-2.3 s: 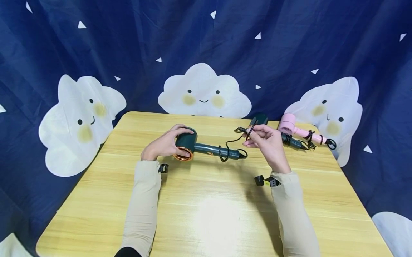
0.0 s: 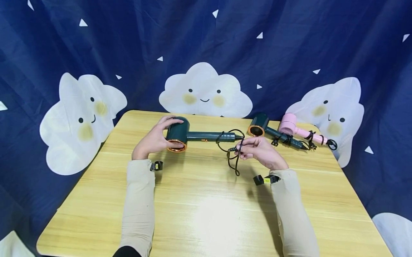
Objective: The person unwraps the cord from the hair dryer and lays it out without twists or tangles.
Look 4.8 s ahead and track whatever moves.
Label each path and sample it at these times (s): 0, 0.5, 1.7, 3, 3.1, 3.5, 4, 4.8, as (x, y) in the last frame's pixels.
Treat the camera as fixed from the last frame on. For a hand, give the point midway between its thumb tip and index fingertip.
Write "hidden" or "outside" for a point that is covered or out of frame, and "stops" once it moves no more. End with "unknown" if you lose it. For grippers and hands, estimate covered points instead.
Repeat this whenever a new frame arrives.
dark green hair dryer with black cord: (193, 136) (194, 136) (202, 147) (201, 147) (200, 146) (198, 142) (195, 139) (191, 134)
left hand: (181, 135) (182, 135) (193, 144) (192, 143) (191, 143) (188, 140) (185, 136) (179, 133)
right hand: (237, 148) (239, 147) (246, 137) (242, 135) (242, 135) (240, 138) (235, 142) (235, 146)

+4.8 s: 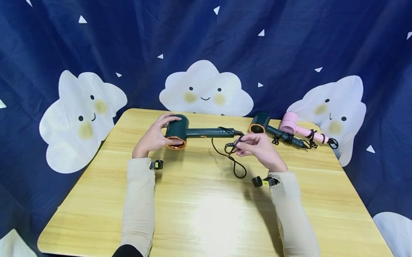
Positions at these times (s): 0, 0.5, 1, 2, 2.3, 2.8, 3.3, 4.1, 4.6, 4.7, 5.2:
dark green hair dryer with black cord: (192, 133) (192, 132) (200, 139) (204, 150) (202, 150) (198, 150) (189, 148) (184, 146) (182, 145) stops
left hand: (180, 131) (179, 130) (188, 135) (195, 145) (193, 145) (188, 146) (178, 145) (173, 143) (171, 142) stops
right hand: (236, 145) (238, 145) (244, 139) (250, 129) (255, 127) (272, 124) (281, 128) (302, 135) (307, 147) (308, 150) (309, 167)

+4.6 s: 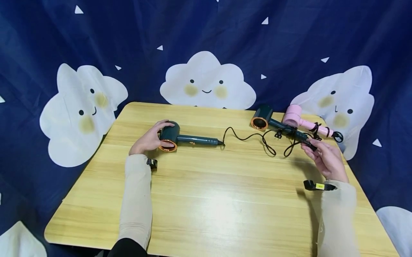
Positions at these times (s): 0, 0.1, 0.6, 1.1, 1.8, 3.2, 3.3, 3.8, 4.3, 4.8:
right hand: (310, 141) (311, 144) (312, 162) (308, 166) (308, 166) (318, 177) (319, 178) (324, 182) (310, 169) (292, 157)

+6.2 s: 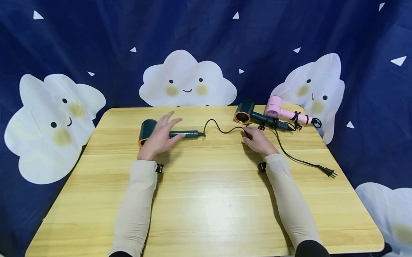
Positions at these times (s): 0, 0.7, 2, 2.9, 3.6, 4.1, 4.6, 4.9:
dark green hair dryer with black cord: (164, 135) (164, 137) (159, 137) (152, 137) stops
left hand: (182, 127) (232, 141) (212, 141) (223, 143) (229, 129) (232, 113) (235, 110) (236, 110)
right hand: (242, 132) (240, 135) (266, 146) (258, 132) (281, 119) (292, 118) stops

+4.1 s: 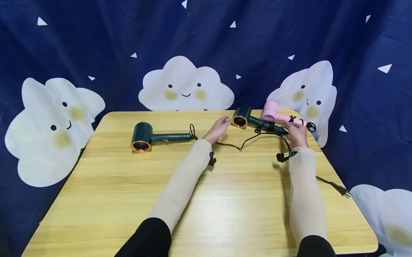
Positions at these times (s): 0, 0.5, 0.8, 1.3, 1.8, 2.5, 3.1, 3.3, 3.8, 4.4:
dark green hair dryer with black cord: (254, 120) (254, 120) (254, 120) (252, 121) (251, 121) (241, 119) (222, 114) (216, 115) (198, 121) (189, 126)
left hand: (230, 117) (232, 114) (234, 114) (233, 116) (237, 117) (221, 116) (197, 112) (189, 112) (174, 114) (174, 123)
right hand: (288, 122) (290, 123) (289, 123) (287, 128) (278, 126) (272, 120) (255, 114) (249, 115) (231, 118) (223, 121)

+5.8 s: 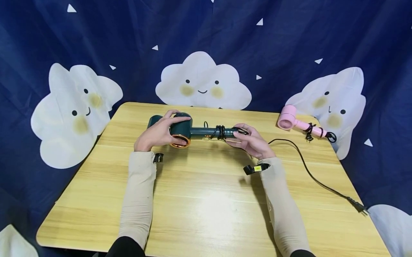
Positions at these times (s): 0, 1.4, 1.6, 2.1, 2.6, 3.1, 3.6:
dark green hair dryer with black cord: (198, 132) (201, 138) (202, 138) (203, 141) (202, 141) (201, 139) (198, 136)
left hand: (187, 131) (192, 136) (192, 137) (193, 139) (193, 139) (191, 137) (187, 134)
right hand: (233, 130) (225, 137) (226, 139) (229, 133) (235, 129) (233, 127) (229, 133)

